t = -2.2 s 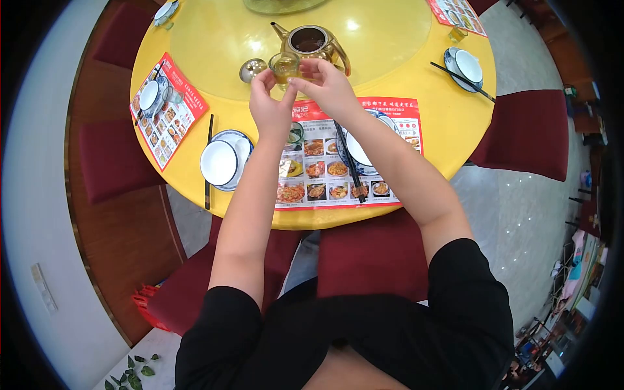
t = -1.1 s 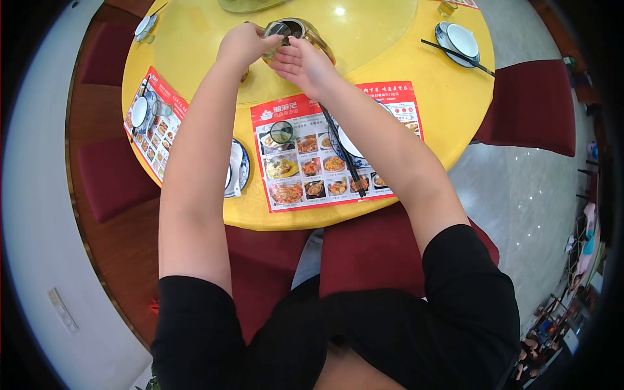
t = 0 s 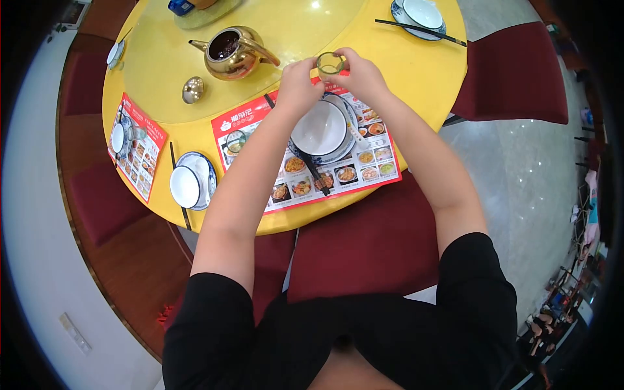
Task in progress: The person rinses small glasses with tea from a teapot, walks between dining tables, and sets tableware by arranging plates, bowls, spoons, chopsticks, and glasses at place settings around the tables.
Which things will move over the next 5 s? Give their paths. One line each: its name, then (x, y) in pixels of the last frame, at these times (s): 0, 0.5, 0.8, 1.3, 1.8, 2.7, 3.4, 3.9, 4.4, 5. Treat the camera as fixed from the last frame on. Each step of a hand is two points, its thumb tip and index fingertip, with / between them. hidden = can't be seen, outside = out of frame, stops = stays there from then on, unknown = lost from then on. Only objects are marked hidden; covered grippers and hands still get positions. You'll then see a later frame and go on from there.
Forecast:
small yellowish glass: (331, 65) (337, 81) stops
round glass turntable: (229, 15) (229, 15) (229, 15) (229, 15) (229, 15) (229, 15) (237, 1) (248, 3) outside outside
left hand: (326, 81)/(318, 62) (334, 178)/(334, 149) (373, 342)/(370, 327) (389, 326)/(375, 320) (494, 269)/(486, 267) (495, 262)/(495, 256) (491, 245)/(486, 239) (481, 152)/(479, 146) (478, 164)/(476, 159) (473, 151)/(471, 146)
right hand: (324, 79)/(337, 56) (397, 116)/(403, 77) (493, 256)/(502, 239) (500, 310)/(505, 294) (544, 262)/(544, 252) (538, 88)/(530, 75) outside outside outside outside

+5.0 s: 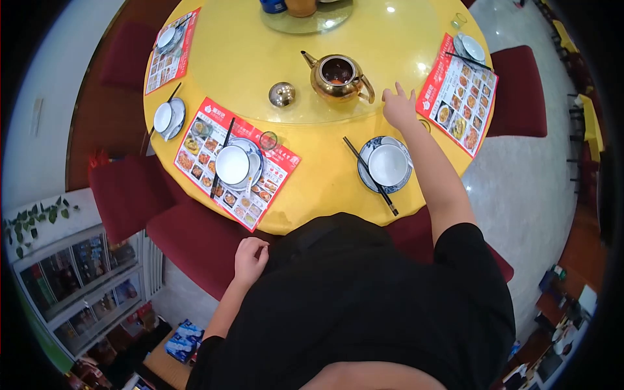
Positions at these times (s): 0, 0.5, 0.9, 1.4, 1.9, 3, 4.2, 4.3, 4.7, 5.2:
small yellow-green glass: (424, 126) (424, 126) (424, 126) (422, 128) (374, 102) (352, 69) (421, 123) (419, 127) (411, 133) (411, 133)
golden teapot lid: (282, 95) (282, 95) (282, 95) (282, 95) (282, 95) hidden (292, 96) (293, 99) (341, 61) (355, 67)
left hand: (265, 250)/(265, 247) (292, 223)/(293, 218) (342, 198)/(345, 192) (386, 173)/(390, 163) (384, 136)/(377, 108) (361, 93)/(348, 70) (308, 97)/(295, 91) (306, 97)/(295, 91) (351, 56)/(342, 50) (358, 62)/(353, 53)
right hand: (389, 102)/(386, 99) (412, 93)/(417, 82) (418, 145)/(431, 127) (423, 140)/(436, 122) (383, 120)/(393, 98) (356, 72)/(376, 76) (416, 128)/(429, 116) (416, 132)/(428, 119) (421, 131)/(444, 114) (403, 95)/(420, 78)

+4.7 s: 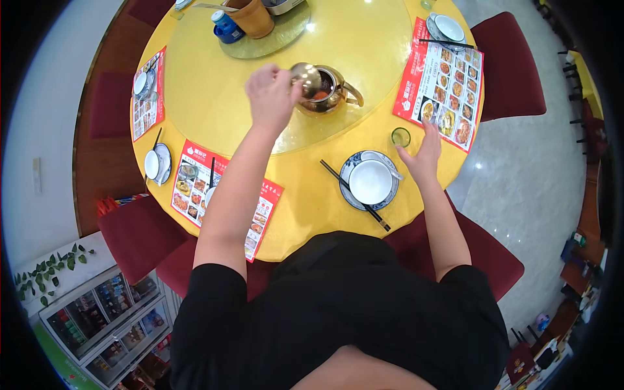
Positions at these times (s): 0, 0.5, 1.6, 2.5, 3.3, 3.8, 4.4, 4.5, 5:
golden teapot: (321, 90) (321, 90) (292, 40) stops
golden teapot lid: (304, 80) (320, 83) (290, 35) (288, 40) stops
left hand: (299, 84)/(288, 79) (313, 84)/(304, 76) (281, 146)/(269, 124) (280, 160)/(269, 136) (473, 337)/(491, 324) (490, 322)/(501, 307) (515, 248)/(508, 244) (509, 240)/(503, 239) (548, 154)/(546, 155)
right hand: (400, 146)/(423, 122) (368, 113)/(385, 90) (297, 29)/(305, 39) (469, 315)/(484, 316) (425, 373)/(429, 366) (495, 322)/(495, 314) (510, 290)/(507, 290) (521, 277)/(519, 278) (564, 143)/(561, 141)

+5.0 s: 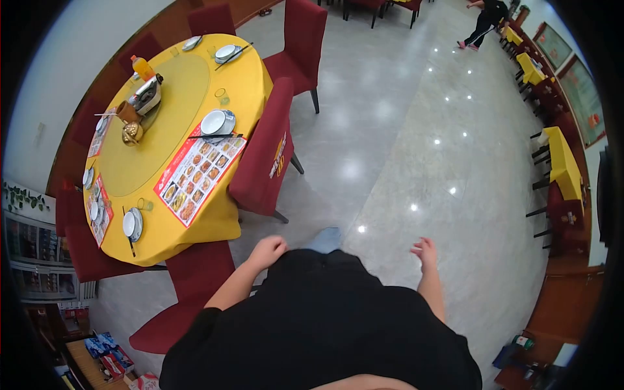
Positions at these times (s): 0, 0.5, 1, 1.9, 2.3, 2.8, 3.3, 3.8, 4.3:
small green glass: (221, 97) (221, 97) (221, 97) (221, 97) (226, 93) (222, 78) (210, 39) (224, 36) (225, 39)
blue-patterned plate: (228, 56) (228, 56) (228, 56) (228, 56) (232, 53) (234, 56) (235, 67) (230, 70) (230, 70)
white bowl with dark rim: (225, 51) (225, 51) (225, 51) (225, 51) (228, 50) (230, 53) (231, 65) (226, 70) (226, 70)
pair of black chopsticks: (234, 56) (234, 56) (234, 56) (234, 56) (237, 56) (239, 59) (240, 75) stops
left hand: (284, 245)/(282, 247) (294, 79)/(282, 75) (283, 78)/(274, 74) (229, 70)/(213, 73) (225, 77)/(213, 81) (222, 63)/(211, 69) (214, 33)/(205, 32) (228, 36)/(221, 32) outside
right hand: (420, 239)/(418, 237) (436, 206)/(435, 211) (368, 62)/(368, 65) (251, 29)/(250, 32) (234, 36)/(231, 39) (236, 41)/(233, 43) (234, 51)/(231, 53) (242, 27)/(241, 28) outside

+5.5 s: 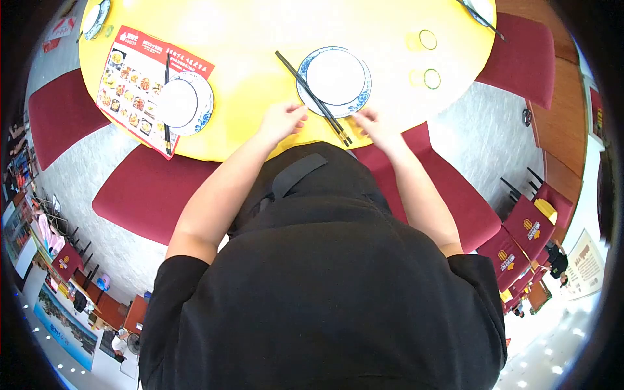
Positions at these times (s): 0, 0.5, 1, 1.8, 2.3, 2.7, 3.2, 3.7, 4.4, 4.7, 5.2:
blue-patterned plate: (334, 83) (334, 83) (334, 83) (334, 83) (334, 83) (334, 83) (337, 90) (342, 94) stops
white bowl with dark rim: (335, 77) (335, 77) (335, 77) (339, 84) (262, 102) (261, 108) stops
pair of black chopsticks: (313, 98) (290, 100) (232, 101) (228, 106) (222, 100) (222, 96) (217, 109) stops
white ceramic spoon: hidden hidden hidden hidden (354, 74) (354, 74) (357, 81) (358, 83) (391, 75) (398, 78) (391, 79)
left hand: (306, 108)/(304, 112) (302, 118)/(303, 119) (234, 132)/(224, 125) (225, 136)/(217, 128) (220, 132)/(212, 123) (221, 126)/(213, 119) (245, 118)/(240, 114) (245, 117)/(239, 114) (176, 139)/(169, 138) (166, 135)/(171, 139) (158, 130)/(162, 138)
right hand: (351, 116)/(356, 119) (304, 139)/(312, 140) (326, 136)/(328, 136) (352, 89)/(364, 81) (279, 97)/(284, 85) (301, 90)/(316, 78) (363, 104)/(363, 108) (387, 91)/(392, 96) (408, 97)/(407, 100) (409, 103)/(411, 104) (180, 98)/(182, 88)

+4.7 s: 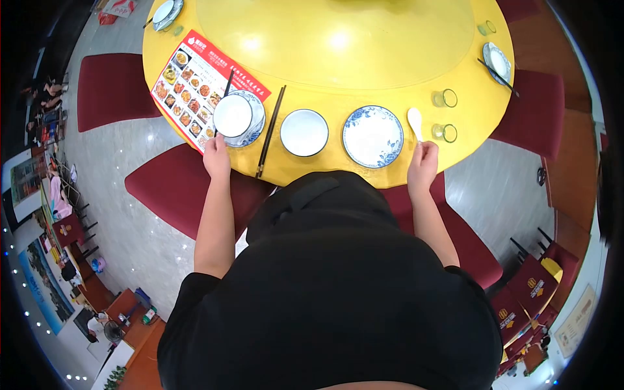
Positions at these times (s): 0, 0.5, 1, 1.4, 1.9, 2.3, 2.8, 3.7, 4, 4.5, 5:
white bowl with dark rim: (232, 115) (226, 118) (288, 135) (293, 134) (298, 131) stops
pair of black chopsticks: (223, 102) (223, 102) (223, 102) (223, 102) (223, 102) (223, 102) (220, 111) (256, 124) (260, 126) (255, 133) (255, 133)
white ceramic spoon: hidden hidden (228, 123) (228, 123) (245, 112) (415, 115) (411, 117) (383, 121) stops
left hand: (220, 134)/(221, 140) (213, 129)/(213, 137) (266, 138)/(261, 132) (253, 130)/(243, 123) (248, 121)/(245, 128) (393, 136)/(395, 130) (240, 111)/(238, 103) (244, 142)/(238, 143) (259, 151)/(251, 151) (219, 138)/(216, 146) (212, 135)/(214, 138)
right hand: (420, 143)/(422, 145) (241, 107)/(243, 100) (298, 133)/(301, 121) (306, 131)/(312, 112) (335, 134)/(340, 126) (405, 127)/(398, 128) (415, 128)/(422, 128) (303, 117)/(303, 99) (259, 137)/(260, 127) (259, 142)/(265, 134) (262, 150)/(264, 142)

